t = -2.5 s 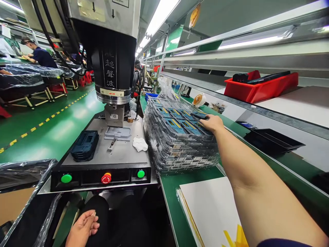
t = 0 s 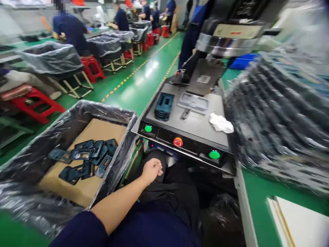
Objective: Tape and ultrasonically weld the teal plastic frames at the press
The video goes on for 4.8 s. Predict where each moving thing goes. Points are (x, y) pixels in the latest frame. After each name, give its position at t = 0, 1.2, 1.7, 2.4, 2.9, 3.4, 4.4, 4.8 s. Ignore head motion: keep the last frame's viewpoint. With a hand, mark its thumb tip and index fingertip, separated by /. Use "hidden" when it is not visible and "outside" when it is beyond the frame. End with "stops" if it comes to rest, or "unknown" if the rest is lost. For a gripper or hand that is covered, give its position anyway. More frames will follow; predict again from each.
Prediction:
teal plastic frame: (164, 103) (164, 105) (160, 144) (162, 177) (168, 172) (170, 172) (171, 174) (169, 173)
yellow tape strip: hidden hidden hidden (184, 160) (181, 160) (179, 162) (176, 167) (172, 166)
left hand: (163, 164)/(161, 164) (158, 105)/(157, 104) (157, 152)/(158, 147) (163, 178)/(163, 168) (169, 175)/(170, 165) (170, 174)/(172, 164) (172, 173)/(173, 167) (170, 173)/(170, 167)

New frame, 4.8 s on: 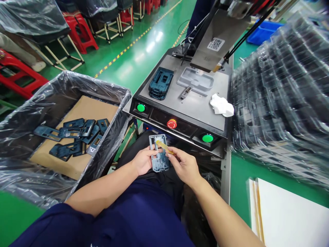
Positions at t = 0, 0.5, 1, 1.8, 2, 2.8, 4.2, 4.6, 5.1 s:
teal plastic frame: (159, 152) (164, 156) (161, 155) (165, 142) (194, 101) hidden (197, 78) stops
yellow tape strip: (163, 146) (162, 147) (157, 149) (158, 140) (186, 101) (182, 83) (192, 70) (161, 143) (163, 152)
left hand: (159, 153)/(161, 147) (161, 165)/(167, 148) (158, 167)/(166, 148) (158, 159)/(164, 142) (157, 151)/(158, 145) (153, 146)/(157, 142) (152, 149)/(155, 144) (154, 144)/(156, 138) (160, 143)/(159, 143)
right hand: (170, 154)/(166, 149) (167, 158)/(162, 153) (159, 162)/(156, 157) (170, 156)/(175, 134) (198, 115)/(204, 95) unknown

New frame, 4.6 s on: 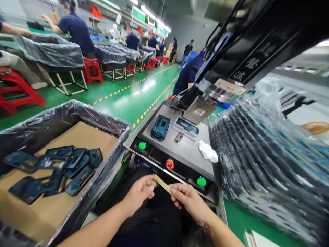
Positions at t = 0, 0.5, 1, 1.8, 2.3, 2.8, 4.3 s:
yellow tape strip: (162, 184) (164, 195) (166, 196) (163, 195) (195, 135) (188, 123) (185, 123)
left hand: (154, 183)/(154, 175) (160, 183)/(158, 182) (162, 185)/(160, 183) (163, 187)/(158, 188) (145, 185)/(146, 177) stops
right hand: (170, 185)/(167, 189) (171, 199)/(166, 201) (173, 199)/(170, 202) (168, 200)/(165, 200) (200, 144)/(198, 142) (193, 127)/(191, 126) (184, 127)/(185, 126)

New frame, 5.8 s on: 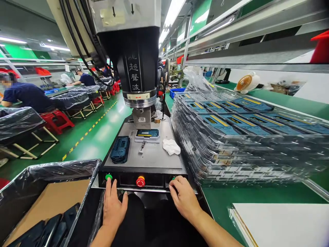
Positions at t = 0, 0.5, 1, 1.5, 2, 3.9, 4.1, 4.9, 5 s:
teal plastic frame: (148, 133) (148, 133) (148, 133) (148, 133) (149, 132) (146, 238) (151, 238) (149, 221) (152, 227)
yellow tape strip: (144, 135) hidden hidden hidden (142, 134) (133, 243) (138, 239) (148, 220) (152, 223)
left hand: (124, 191)/(117, 178) (131, 210)/(127, 199) (136, 211)/(133, 200) (134, 212)/(134, 201) (132, 212)/(132, 201) (133, 235)/(133, 239) (135, 235)/(133, 244) (151, 217)/(139, 201) (147, 211)/(141, 201)
right hand: (171, 184)/(170, 189) (169, 187)/(169, 193) (169, 186)/(169, 193) (157, 170)/(157, 171) (149, 135)/(153, 132) unknown

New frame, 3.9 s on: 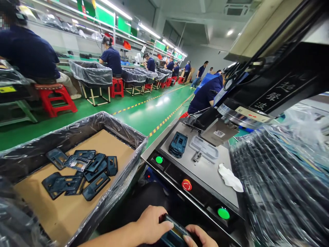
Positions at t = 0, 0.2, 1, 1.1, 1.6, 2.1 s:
teal plastic frame: (175, 235) (178, 239) (189, 229) (191, 238) (196, 235) (189, 224)
yellow tape strip: (177, 233) (180, 233) (193, 227) (197, 233) (199, 226) (193, 217)
left hand: (170, 224)/(166, 226) (170, 224)/(164, 228) (188, 224)/(176, 199) (189, 217)/(179, 202) (188, 203)/(181, 202) (177, 196)/(174, 196)

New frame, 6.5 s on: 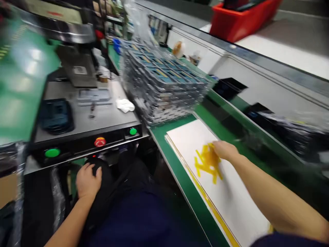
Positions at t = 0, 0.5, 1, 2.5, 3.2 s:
yellow tape strip: (211, 147) (170, 157) (116, 171) hidden (110, 155)
teal plastic frame: hidden hidden outside (14, 125) (95, 178)
left hand: (94, 169)/(89, 167) (82, 179)/(80, 174) outside (1, 138)/(6, 133) (86, 175)/(91, 171)

